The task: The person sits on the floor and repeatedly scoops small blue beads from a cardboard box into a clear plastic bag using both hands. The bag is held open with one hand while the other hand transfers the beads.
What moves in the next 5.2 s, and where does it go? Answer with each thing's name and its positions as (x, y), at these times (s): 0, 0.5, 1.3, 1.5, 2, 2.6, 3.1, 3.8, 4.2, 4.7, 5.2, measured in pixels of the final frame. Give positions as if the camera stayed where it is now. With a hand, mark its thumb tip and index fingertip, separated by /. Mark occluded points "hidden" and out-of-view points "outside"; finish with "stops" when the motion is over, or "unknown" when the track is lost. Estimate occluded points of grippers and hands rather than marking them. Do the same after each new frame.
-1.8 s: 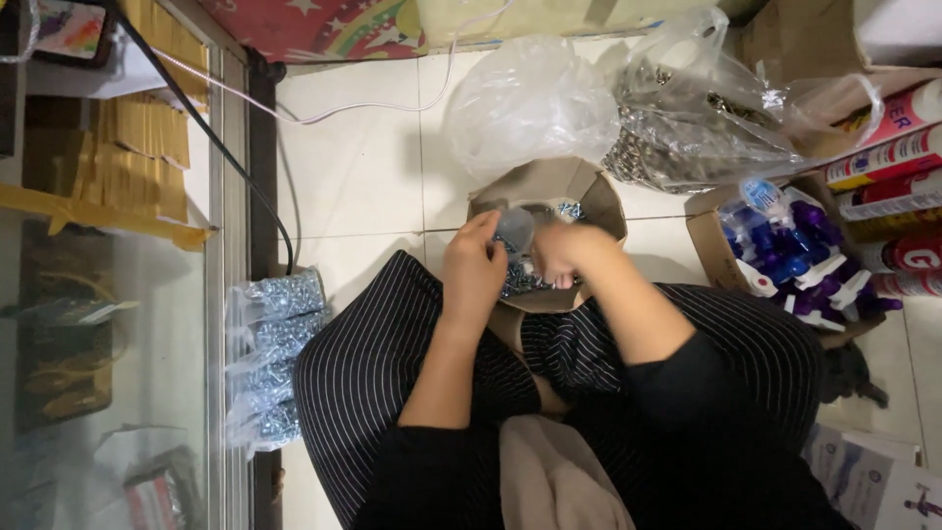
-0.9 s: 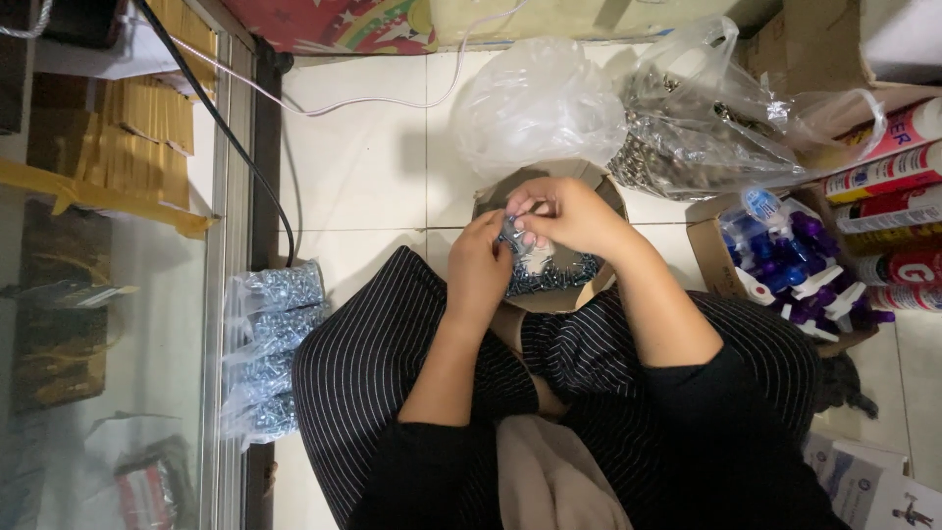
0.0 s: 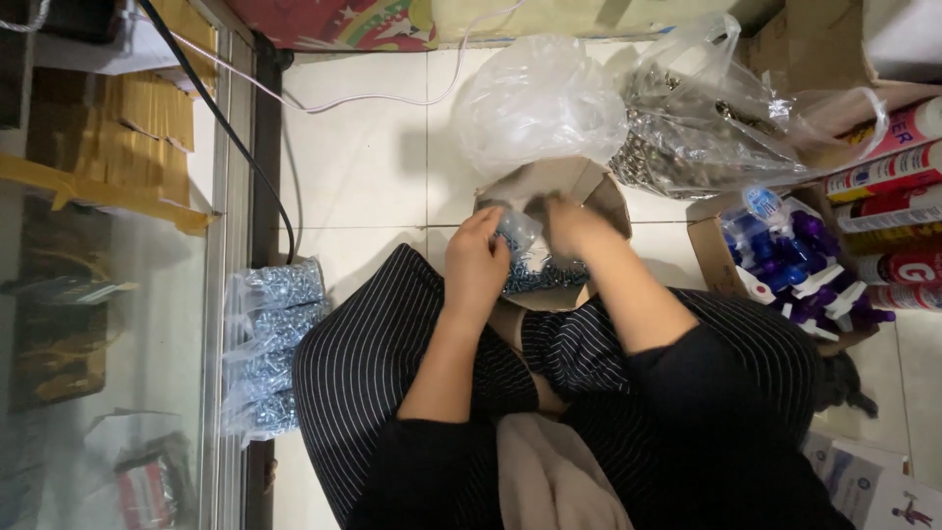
small blue beads: (548, 275) (516, 281) (530, 224) (527, 224) (524, 224) (581, 247) (581, 247) (581, 247) (529, 235) (521, 233) (534, 276)
right hand: (554, 242)/(547, 218) (524, 282)/(529, 270) (528, 220)/(521, 223) (523, 223)/(522, 224) (519, 205)/(508, 208) (528, 211)/(498, 206) (507, 265)/(498, 266) (497, 294)/(509, 299) (527, 237)/(524, 239) (520, 232)/(516, 217) (567, 282)/(565, 268)

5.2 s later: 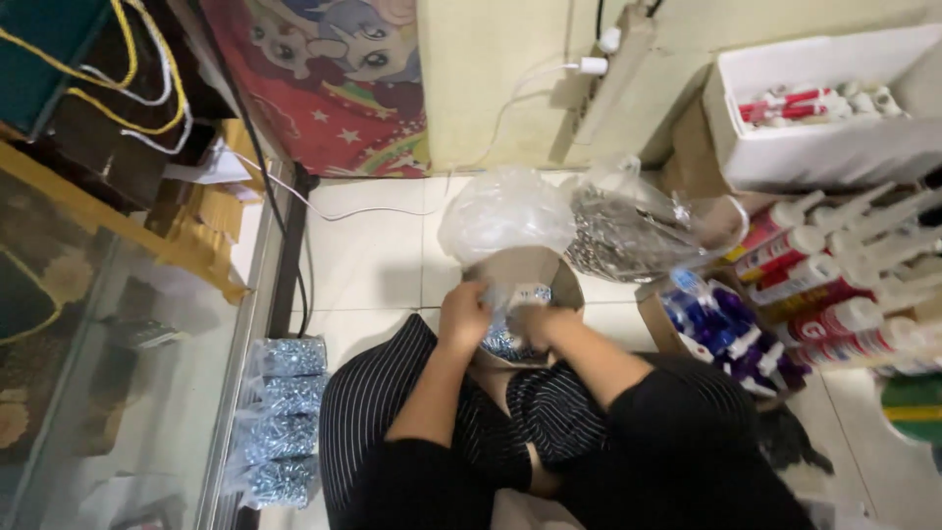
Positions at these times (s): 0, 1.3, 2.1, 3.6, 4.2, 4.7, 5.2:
small blue beads: (508, 339) (501, 299) (487, 354) (495, 296) (547, 315) stops
right hand: (534, 337)/(532, 329) (499, 293)/(499, 291) (505, 353)/(511, 351) (499, 284)/(493, 279) (502, 259)/(493, 243) (489, 363)/(492, 358) (488, 362)/(490, 356)

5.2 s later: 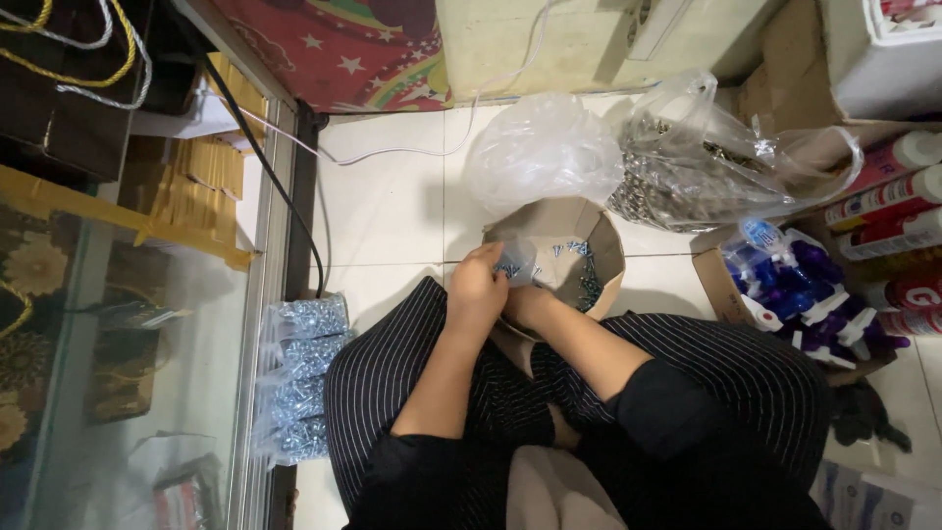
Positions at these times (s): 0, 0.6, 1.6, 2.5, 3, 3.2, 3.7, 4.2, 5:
small blue beads: (586, 278) (540, 298) (525, 257) (520, 261) (519, 306) (515, 305) (518, 306) (542, 292) (513, 261)
right hand: (519, 318)/(521, 311) (546, 307)/(541, 302) (519, 235)/(505, 232) (514, 241)/(502, 232) (535, 310)/(533, 300) (528, 313)/(529, 305) (530, 322)/(535, 313) (549, 286)/(539, 289) (506, 252)/(500, 245)

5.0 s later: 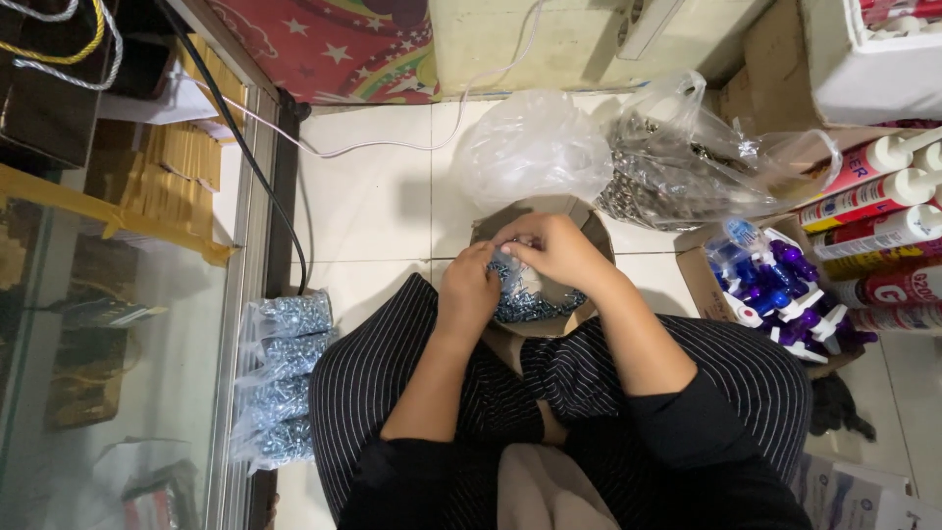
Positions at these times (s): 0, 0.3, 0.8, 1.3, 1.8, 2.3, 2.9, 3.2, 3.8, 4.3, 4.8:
small blue beads: (509, 258) (510, 264) (529, 305) (529, 305) (538, 264) (539, 303) (537, 304) (538, 302) (541, 281) (539, 300) (522, 297)
right hand: (500, 248)/(494, 241) (505, 247)/(490, 238) (546, 257)/(540, 251) (549, 251)/(552, 256) (545, 264)/(542, 257) (556, 277)/(555, 272) (554, 262)/(564, 262) (550, 277)/(560, 276) (541, 278)/(543, 272) (517, 229)/(510, 220) (526, 284)/(530, 281)

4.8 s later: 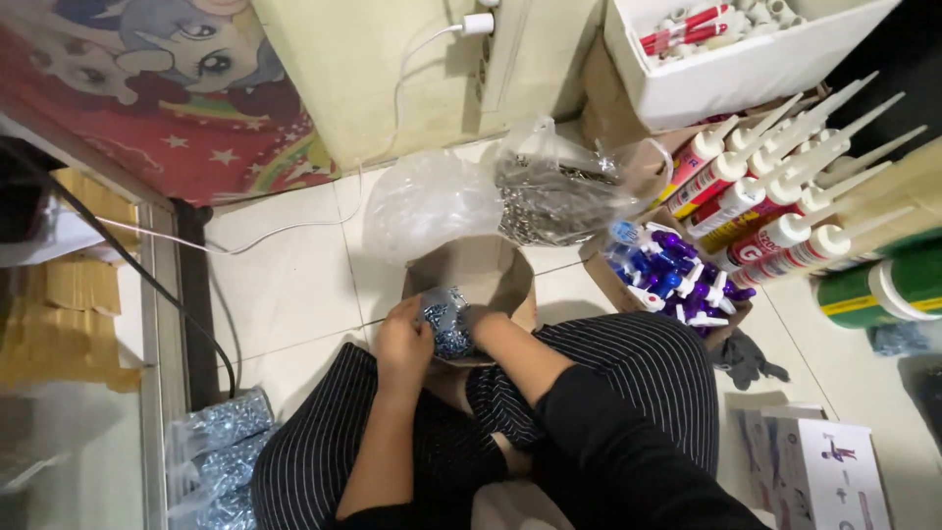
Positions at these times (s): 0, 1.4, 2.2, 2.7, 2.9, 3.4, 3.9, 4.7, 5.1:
small blue beads: (455, 339) (444, 339) (456, 334) (422, 309) (423, 310) (459, 338) (445, 341) (430, 298) (427, 308)
right hand: (456, 325)/(459, 321) (457, 297)/(458, 288) (475, 348)/(472, 327) (426, 314)/(416, 308) (431, 312)/(418, 310) (450, 268)/(449, 266) (436, 330)/(441, 322) (427, 296)/(415, 284) (419, 291)/(407, 289)

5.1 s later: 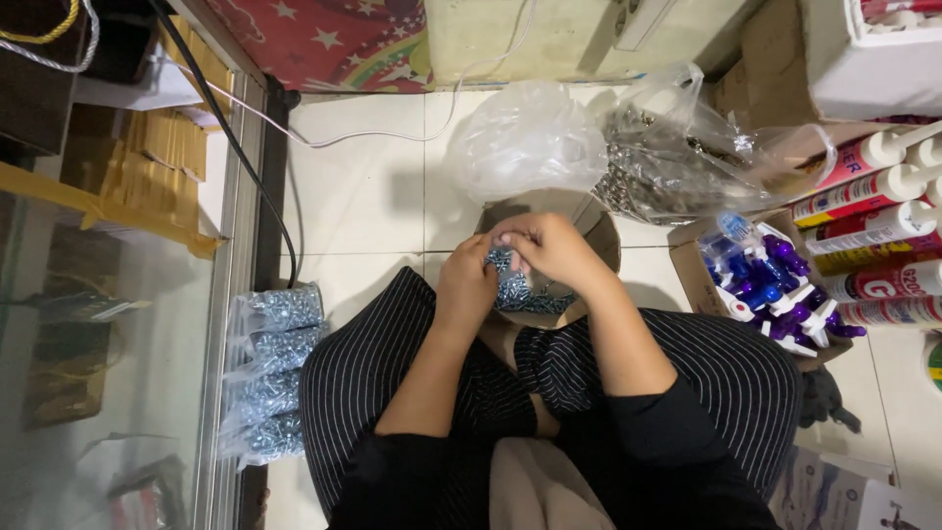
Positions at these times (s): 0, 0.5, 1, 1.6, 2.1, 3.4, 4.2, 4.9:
small blue beads: (505, 256) (532, 302) (502, 298) (537, 278) (502, 251) (527, 301) (502, 297) (526, 288)
right hand: (505, 238)/(492, 231) (522, 206)/(515, 194) (526, 309)/(530, 301) (544, 272)/(526, 271) (513, 247)/(497, 237) (509, 229)/(504, 223) (530, 314)/(524, 291) (536, 288)/(522, 283)

